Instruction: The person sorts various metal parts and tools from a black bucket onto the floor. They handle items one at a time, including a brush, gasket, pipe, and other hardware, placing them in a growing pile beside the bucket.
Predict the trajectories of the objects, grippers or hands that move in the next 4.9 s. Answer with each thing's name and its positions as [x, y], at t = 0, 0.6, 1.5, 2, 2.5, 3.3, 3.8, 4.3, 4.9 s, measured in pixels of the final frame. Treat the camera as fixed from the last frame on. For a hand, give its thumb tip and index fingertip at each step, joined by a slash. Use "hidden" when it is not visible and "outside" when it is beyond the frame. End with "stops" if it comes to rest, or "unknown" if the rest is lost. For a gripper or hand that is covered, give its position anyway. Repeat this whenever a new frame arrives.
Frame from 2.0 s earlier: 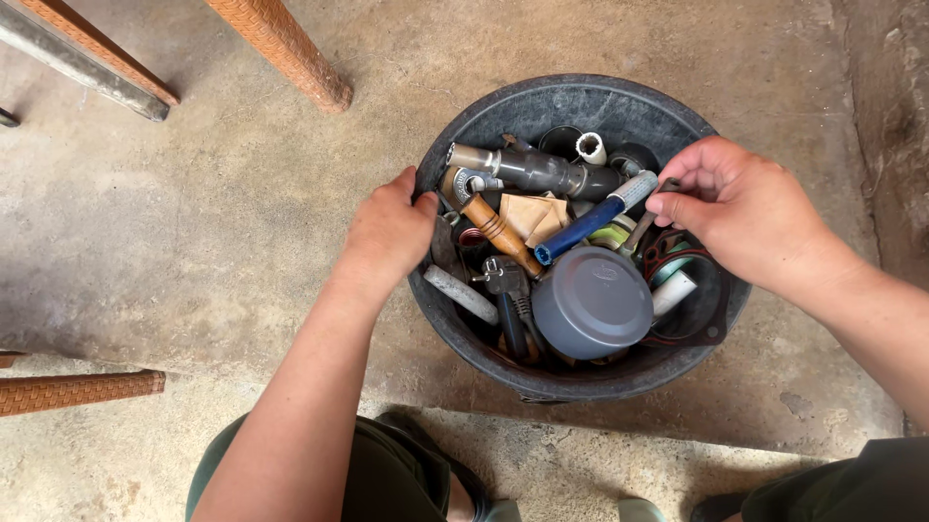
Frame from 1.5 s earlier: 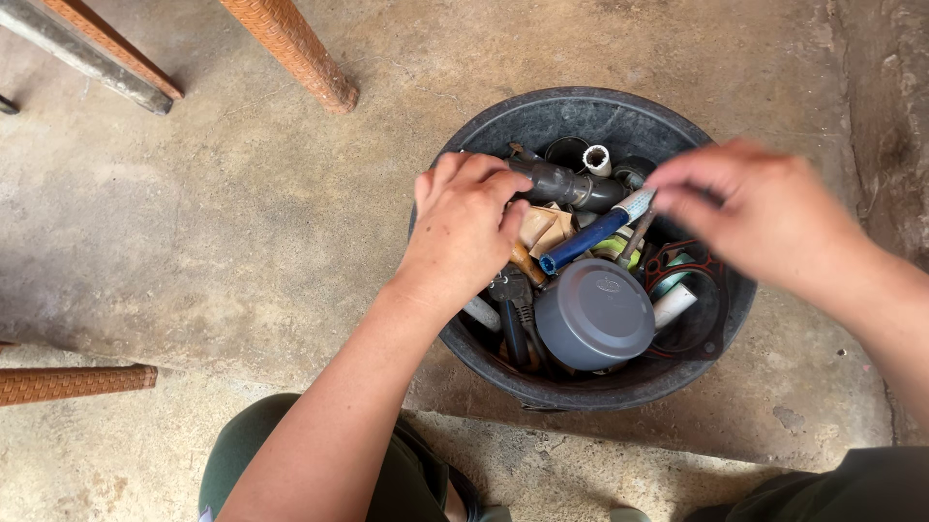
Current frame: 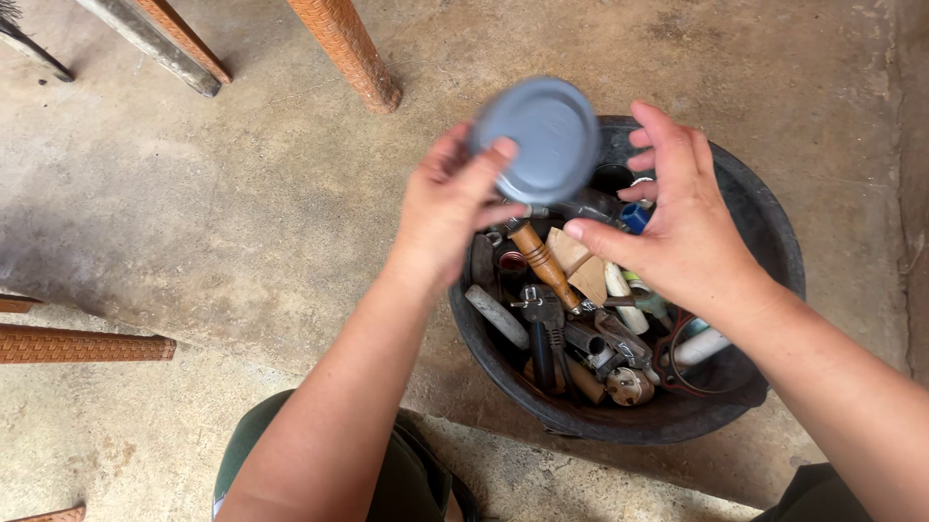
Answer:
round gray plastic cup: [534, 141] [407, 245] [402, 260] [388, 263] stops
blue tube with white tip: [636, 219] [636, 219] [636, 219] [624, 206] [616, 184] [429, 119] [373, 191] [384, 266] [382, 271]
left hand: [506, 144]/[484, 124] [385, 235]/[386, 252] [413, 275]/[419, 266] [477, 172]/[486, 158] [611, 204]/[604, 180] [348, 96]/[364, 104] [339, 165]/[337, 178] [352, 250]/[343, 251] [355, 258]/[329, 256]
right hand: [575, 231]/[639, 105] [599, 226]/[618, 153] [641, 203]/[630, 163] [632, 224]/[640, 190] [624, 209]/[626, 168] [636, 201]/[638, 182] [637, 209]/[639, 190] [649, 206]/[652, 186] [662, 212]/[665, 192]

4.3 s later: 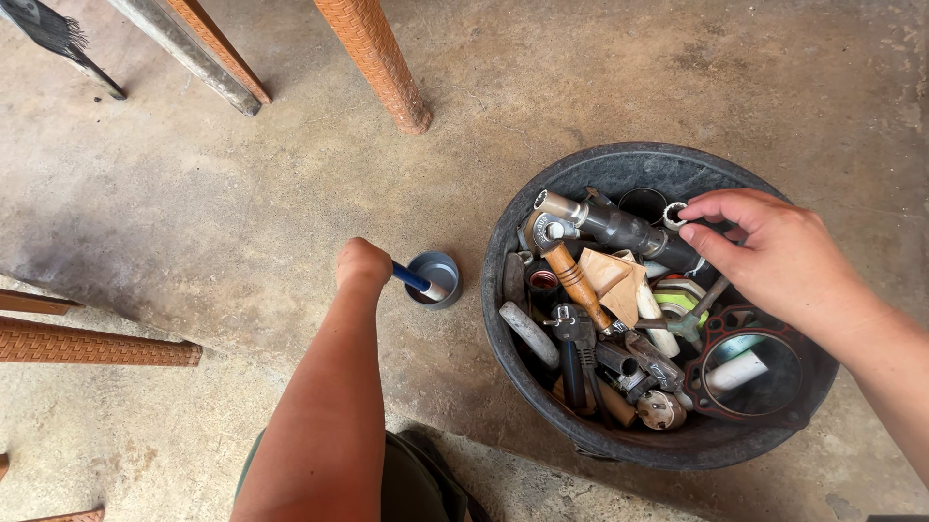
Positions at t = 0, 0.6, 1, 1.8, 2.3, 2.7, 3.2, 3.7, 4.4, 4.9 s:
round gray plastic cup: [433, 278] [433, 278] [433, 278] [433, 278] [433, 278] [433, 278] [433, 278] [433, 278] [432, 263] [448, 254]
dirty white pipe piece: [676, 216] [676, 216] [676, 216] [676, 216] [708, 187] [658, 193] [421, 190] [425, 268] [446, 244] [446, 244]
left hand: [380, 263]/[370, 263] [383, 271]/[358, 268] [491, 187]/[502, 171] [562, 229]/[574, 200] [583, 213]/[596, 201] [579, 184]/[579, 167] [408, 173]/[400, 166] [407, 252]/[405, 240] [463, 306]/[454, 286] [457, 204]/[459, 207]
right hand: [686, 233]/[688, 214] [698, 240]/[700, 219] [718, 248]/[719, 226] [701, 229]/[698, 195] [718, 184]/[728, 161] [714, 180]/[722, 156] [700, 189]/[709, 155] [703, 203]/[710, 165] [718, 205]/[709, 180] [706, 221]/[703, 205]

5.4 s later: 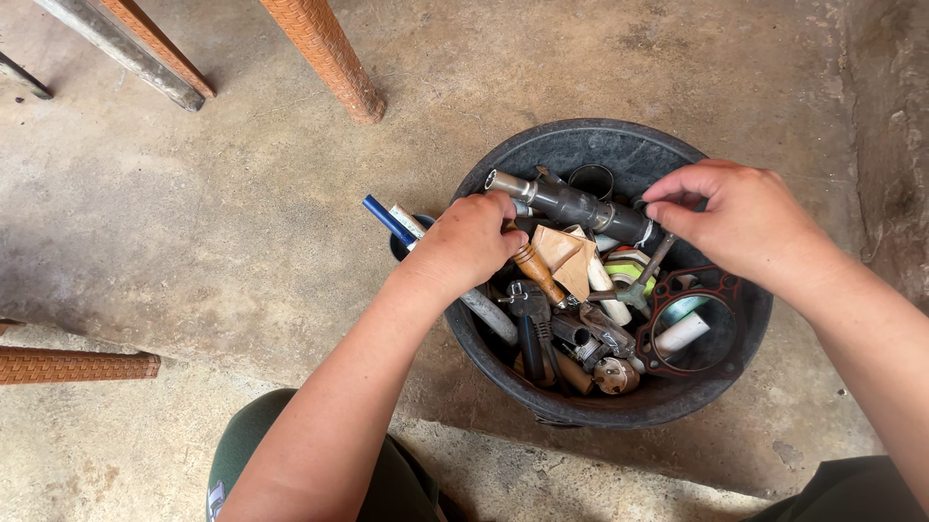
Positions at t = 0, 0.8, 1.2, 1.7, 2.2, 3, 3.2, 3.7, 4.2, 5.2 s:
black plastic bucket: [607, 273] [607, 273] [607, 273] [607, 273] [607, 273] [659, 271] [662, 266] [677, 263] stops
wooden-handled flat file: [543, 278] [505, 232] [506, 186] [431, 120] [451, 193] [447, 218] [437, 232] [450, 260] [460, 251] [460, 251]
left hand: [525, 238]/[510, 221] [446, 134]/[447, 128] [400, 120]/[405, 129] [367, 148]/[376, 154] [417, 210]/[419, 214] [434, 241]/[434, 249] [444, 257]/[444, 259] [454, 310]/[436, 290] [467, 247]/[460, 249] [558, 188]/[547, 166]
right hand: [653, 215]/[650, 201] [663, 192]/[659, 181] [658, 197]/[645, 192] [666, 185]/[658, 169] [674, 188]/[664, 174] [768, 203]/[781, 177] [775, 196]/[787, 173] [699, 223]/[712, 174] [750, 206]/[763, 159] [806, 217]/[808, 173]

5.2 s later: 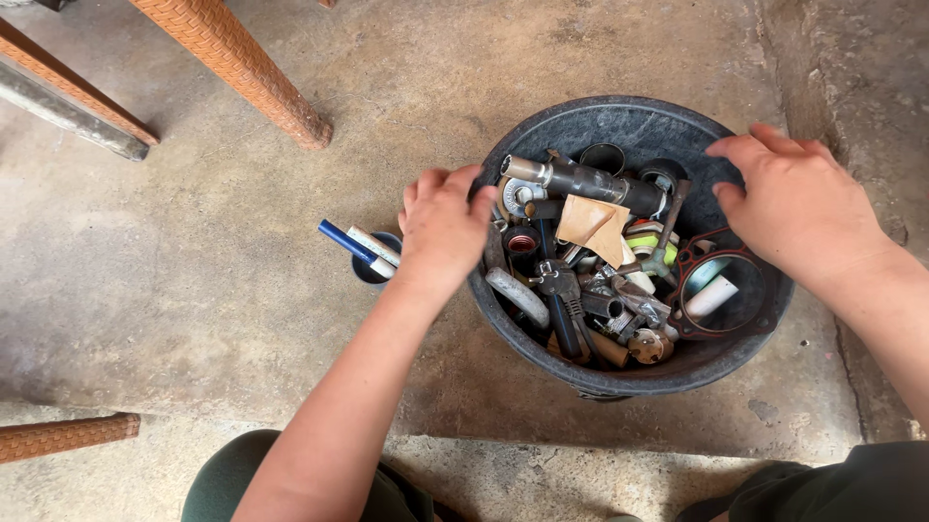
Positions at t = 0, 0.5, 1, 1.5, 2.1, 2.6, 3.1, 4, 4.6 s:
metal gasket with red trim: [721, 290] [721, 290] [721, 290] [721, 290] [721, 290] [721, 290] [721, 290] [670, 170] [414, 127]
black electric plug with cut cord: [559, 281] [557, 281] [568, 217] [616, 262] stops
left hand: [497, 193]/[485, 172] [555, 299]/[551, 261] [574, 235]/[561, 187] [536, 225]/[528, 204] [601, 238]/[620, 206] [597, 252]/[632, 241] [607, 257]/[627, 237] [601, 173]/[609, 171] [377, 173]/[378, 171]
right hand: [727, 191]/[723, 150] [641, 213]/[639, 185] [604, 238]/[604, 223] [686, 193]/[693, 189] [700, 208]/[685, 178] [692, 228]/[699, 225] [676, 212]/[685, 184] [747, 127]/[740, 127] [690, 170]/[680, 159]

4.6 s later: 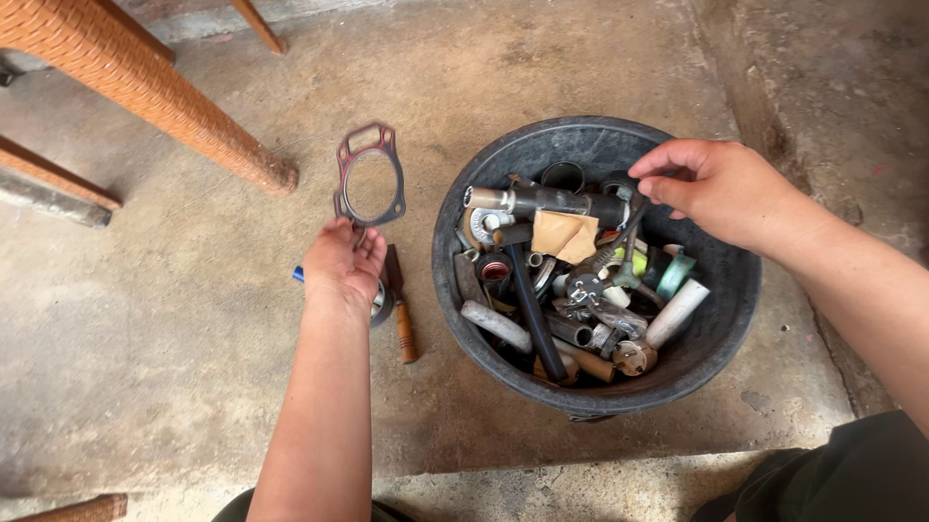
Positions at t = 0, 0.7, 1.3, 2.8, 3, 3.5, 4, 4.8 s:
metal gasket with red trim: [370, 178] [408, 291] [399, 325] stops
black electric plug with cut cord: [585, 287] [585, 287] [585, 287] [545, 253] [526, 256] [385, 230] [388, 310] [398, 320]
left hand: [345, 218]/[347, 216] [382, 302]/[385, 304] [386, 299]/[372, 310] [526, 280]/[518, 241] [524, 278]/[508, 234] [404, 225]/[404, 216] [399, 297]/[400, 303] [390, 318]/[397, 321]
right hand: [645, 188]/[635, 177] [639, 205]/[631, 191] [646, 200]/[638, 185] [627, 182]/[615, 198] [617, 185]/[604, 203] [588, 205]/[561, 231] [576, 235]/[560, 255] [583, 235]/[567, 251]

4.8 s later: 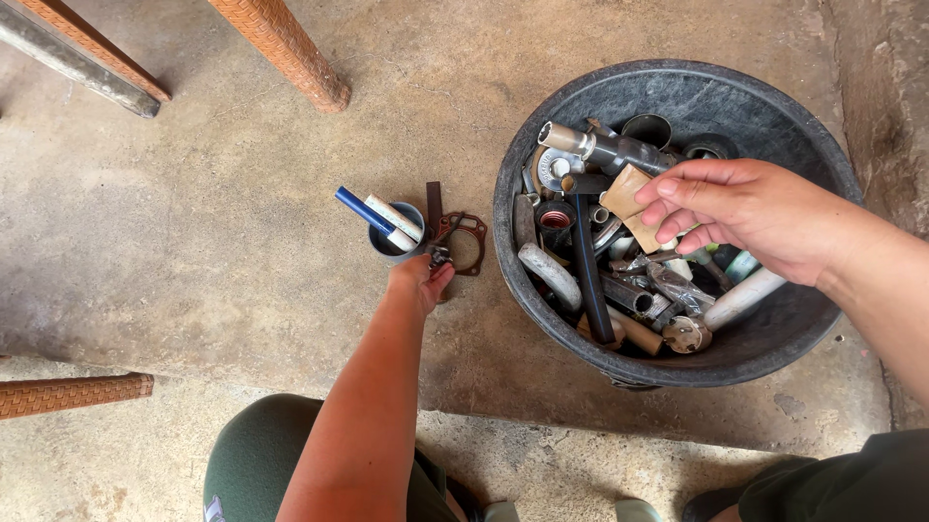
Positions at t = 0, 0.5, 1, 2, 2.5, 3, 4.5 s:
black electric plug with cut cord: [438, 254] [463, 260] stops
dark gray pipe assembly with metal end: [617, 154] [617, 154] [617, 154] [630, 112] [563, 184] [379, 130] [456, 237]
left hand: [426, 253]/[431, 258] [420, 210]/[423, 209] [575, 231]/[563, 215] [528, 195]/[538, 186] [490, 142]/[500, 148] [289, 133]/[307, 143] [443, 306]/[443, 293]
right hand: [666, 186]/[640, 204] [685, 173]/[666, 182] [681, 189]/[675, 174] [651, 155]/[622, 133] [589, 196]/[554, 175] [535, 161]/[531, 130] [546, 167]/[539, 131]

